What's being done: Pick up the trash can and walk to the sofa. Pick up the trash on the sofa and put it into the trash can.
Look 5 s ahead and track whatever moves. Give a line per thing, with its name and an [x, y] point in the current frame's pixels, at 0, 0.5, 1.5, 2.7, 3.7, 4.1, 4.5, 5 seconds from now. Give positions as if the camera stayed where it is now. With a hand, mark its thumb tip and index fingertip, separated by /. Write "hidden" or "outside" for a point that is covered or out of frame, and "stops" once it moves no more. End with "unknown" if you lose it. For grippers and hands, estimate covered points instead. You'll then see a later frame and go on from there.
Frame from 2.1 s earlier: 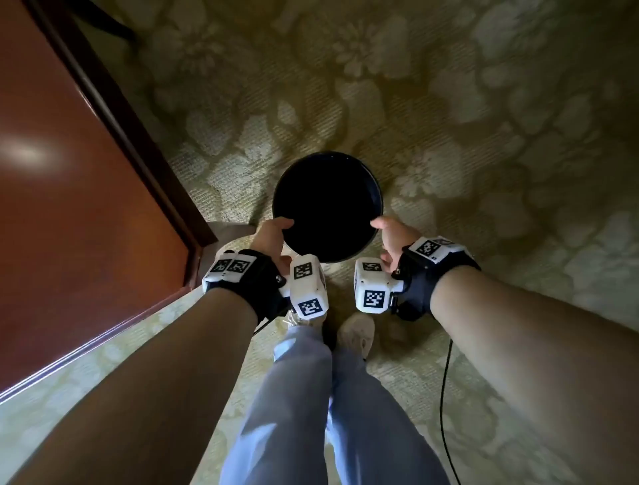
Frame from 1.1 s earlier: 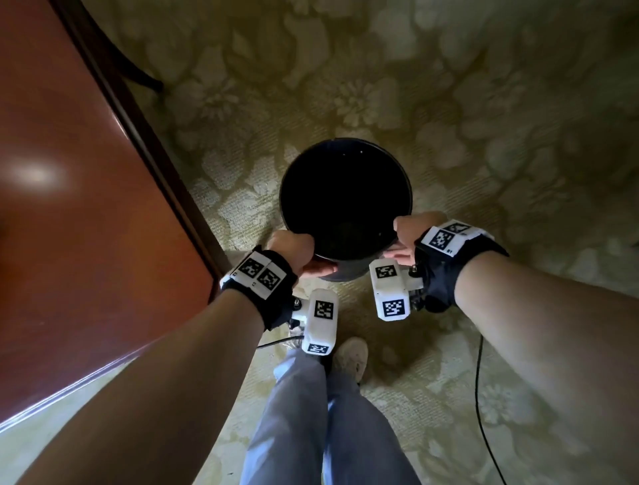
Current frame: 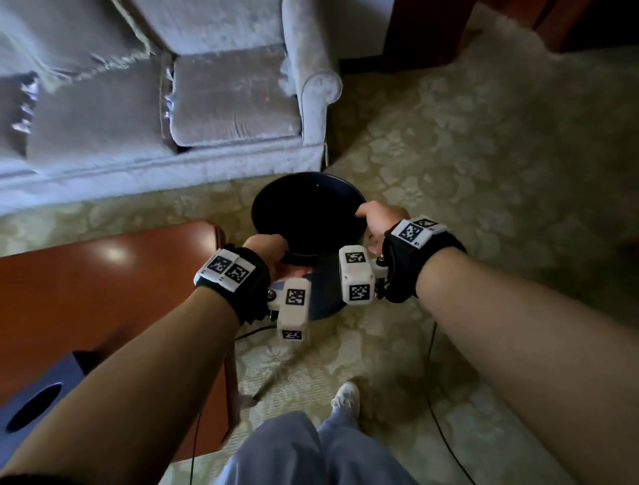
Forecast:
black round trash can: [310, 238] [267, 150] [259, 74] [251, 72] [250, 68] [247, 70] [246, 70] [246, 58]
clear plastic bag: [288, 76] [288, 76] [288, 76] [284, 68] [268, 70] [249, 90] [246, 77] hidden
left hand: [287, 255]/[297, 251] [252, 162]/[255, 159] [251, 84]/[253, 93] [238, 66]/[238, 65] [241, 59]/[240, 63] [241, 62]/[240, 66] [236, 64]/[235, 67] [238, 44]/[237, 42]
right hand: [353, 210]/[359, 217] [303, 103]/[313, 116] [278, 8]/[285, 13] [274, 62]/[274, 73] [262, 61]/[265, 63] [256, 73]/[259, 81] [255, 67]/[259, 75] [266, 36]/[270, 48]

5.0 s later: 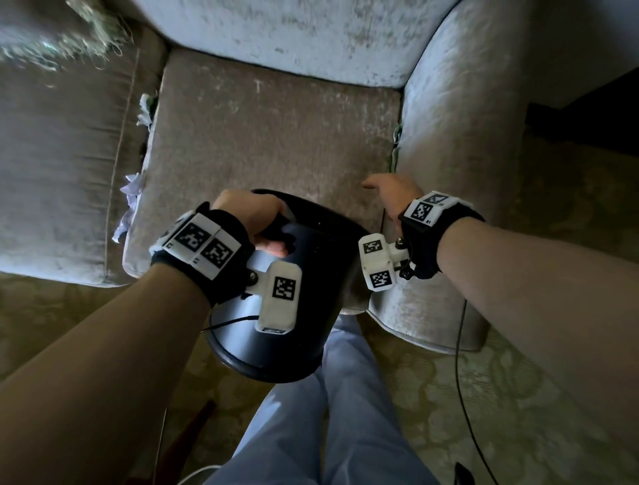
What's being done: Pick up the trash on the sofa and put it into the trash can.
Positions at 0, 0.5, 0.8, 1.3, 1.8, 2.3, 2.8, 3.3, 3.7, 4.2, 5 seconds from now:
black round trash can: [290, 285] [296, 258] [298, 250] [299, 248] [295, 252] [301, 248] [302, 237] [295, 240] [239, 272] [95, 337] [37, 310]
clear plastic bag: hidden hidden hidden hidden hidden hidden hidden hidden hidden [53, 343] outside
green wrapper: [394, 158] [394, 158] [394, 153] [382, 161] hidden hidden hidden hidden hidden [123, 335] [47, 311]
green and white wrapper: [397, 134] [397, 134] [397, 134] [397, 134] [397, 134] [397, 134] [396, 139] [328, 143] [253, 212] [39, 334] outside
left hand: [285, 215]/[280, 219] [298, 185]/[294, 191] [297, 179]/[290, 184] [304, 175]/[297, 180] [302, 175]/[296, 181] [305, 173]/[296, 178] [307, 169]/[300, 174] [298, 172]/[290, 181] [211, 215]/[212, 223] outside/[43, 334] outside
right hand: [362, 179]/[363, 185] [361, 154]/[371, 158] [356, 168]/[373, 168] [372, 168]/[369, 172] [328, 191]/[329, 201] [364, 123]/[390, 124] [360, 140]/[376, 159] [337, 126]/[333, 143] [262, 206]/[265, 226] [105, 247]/[103, 259] [49, 247]/[73, 253]

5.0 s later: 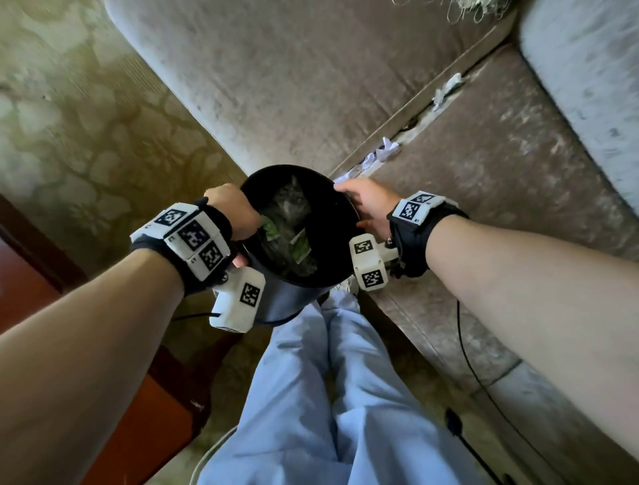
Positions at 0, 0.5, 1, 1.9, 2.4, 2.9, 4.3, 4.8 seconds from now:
black round trash can: [295, 242] [289, 232] [293, 228] [295, 230] [314, 207] [335, 180] [348, 179] [348, 179]
clear plastic bag: [291, 208] [286, 196] [293, 191] [301, 175] [323, 155] [347, 132] [361, 133] [363, 130]
green wrapper: [300, 247] [289, 239] [293, 233] hidden hidden hidden hidden hidden
green and white wrapper: [271, 229] [264, 219] [269, 213] hidden hidden hidden hidden hidden
large crumpled white paper: [349, 175] [343, 185] [346, 186] [316, 209] hidden hidden hidden hidden
small dark scrap: [410, 124] [410, 124] [410, 124] [410, 124] [410, 124] [410, 124] [416, 122] [377, 145]
left hand: [252, 224]/[245, 234] [243, 207]/[237, 212] [250, 192]/[250, 201] [273, 184]/[272, 187] unknown
right hand: [330, 185]/[328, 195] [330, 170]/[332, 180] [327, 160]/[346, 180] [320, 183]/[324, 198] [380, 152]/[380, 159] [381, 141]/[385, 150] [413, 127]/[418, 129] [377, 149]/[376, 135]

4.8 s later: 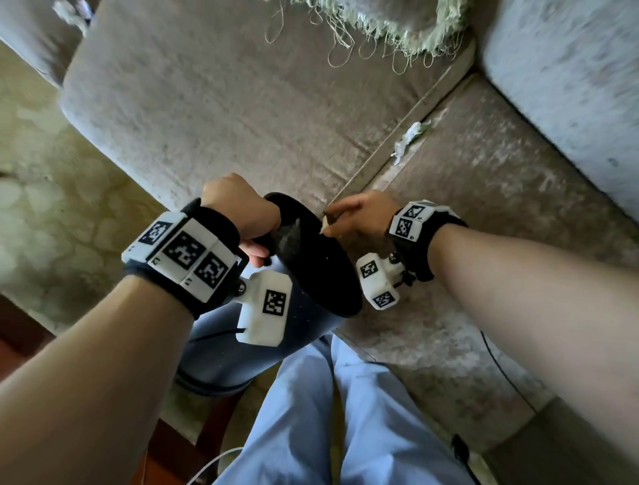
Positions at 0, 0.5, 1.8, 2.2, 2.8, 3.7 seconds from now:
black round trash can: [278, 295] [276, 300] [278, 281] [279, 282] [266, 307] outside
clear plastic bag: [289, 238] [287, 245] [295, 231] [294, 227] [274, 253] outside
twisted white and green paper: [408, 141] [408, 141] hidden [407, 137] [310, 225] hidden
left hand: [261, 223]/[272, 233] [260, 225]/[268, 233] [275, 205]/[273, 209] [265, 205]/[273, 208] [245, 242]/[259, 246] outside
right hand: [323, 233]/[323, 214] [331, 210]/[336, 215] unknown

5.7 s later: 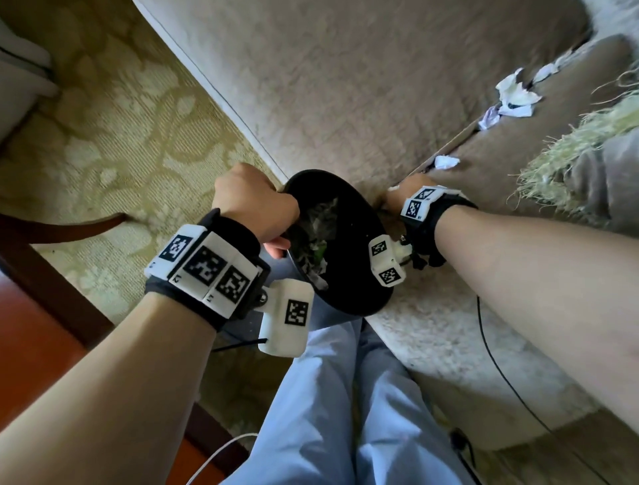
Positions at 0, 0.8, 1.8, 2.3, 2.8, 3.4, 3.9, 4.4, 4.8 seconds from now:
black round trash can: [318, 255] [316, 258] [355, 244] [362, 236] [364, 241] [353, 256] [348, 264] [343, 243] [343, 240]
clear plastic bag: [321, 220] [323, 224] [371, 197] [376, 200] [381, 203] [371, 217] [365, 226] [362, 206] [364, 206]
small pale lavender paper scrap: [446, 162] [446, 162] [440, 160] [437, 165] [450, 160] [427, 172] [431, 160] [422, 153] [425, 152]
left hand: [273, 215]/[283, 213] [278, 217]/[287, 210] [343, 161]/[353, 167] [359, 162]/[362, 169] [365, 166]/[364, 171] [348, 186]/[350, 183] [338, 198]/[344, 192] [339, 170]/[343, 167] [341, 169]/[347, 164]
right hand: [387, 204]/[389, 199] [383, 209]/[386, 197] [415, 178]/[423, 188] [436, 166]/[438, 169] [470, 161]/[465, 173] [442, 175]/[451, 188] [416, 180]/[442, 179] [408, 168]/[434, 150] [424, 169]/[434, 151]

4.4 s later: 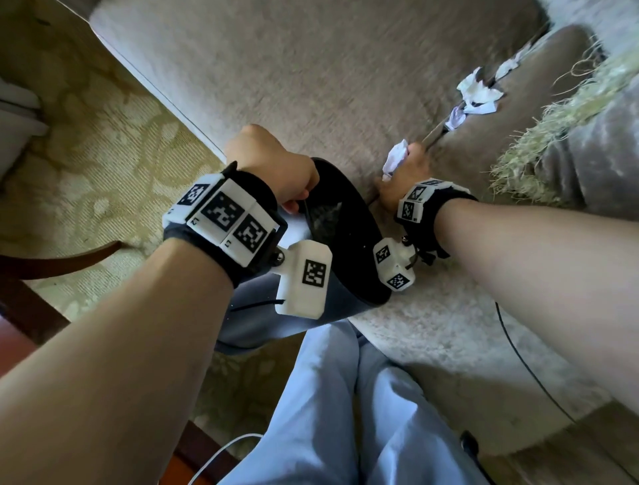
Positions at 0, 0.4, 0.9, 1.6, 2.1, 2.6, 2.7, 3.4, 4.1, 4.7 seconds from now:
black round trash can: [310, 258] [310, 255] [307, 268] [359, 255] [350, 220] [341, 202] [343, 202] [350, 195] [364, 187] [358, 208]
clear plastic bag: [326, 220] [329, 219] [326, 229] [374, 180] hidden hidden hidden [388, 146] hidden hidden
bunch of torn white and lavender paper: [476, 96] [476, 96] [476, 96] [476, 96] [471, 98] [461, 95] [463, 84] [461, 112] [451, 118] [453, 121]
left hand: [298, 186]/[302, 183] [302, 185]/[306, 180] [297, 201]/[299, 196] [339, 156]/[342, 144] [356, 118]/[358, 110] [355, 109]/[355, 100] [355, 107]/[355, 98] [361, 100]/[357, 90] [389, 76]/[364, 84] [394, 92]/[373, 101]
right hand: [379, 175]/[404, 155] [397, 174]/[405, 155] [376, 160]/[379, 170] [462, 145]/[469, 159] [461, 117]/[492, 90] [471, 88]/[468, 100] [471, 82]/[465, 90] [457, 118]/[466, 118] [455, 112]/[467, 121] [459, 108]/[469, 119]

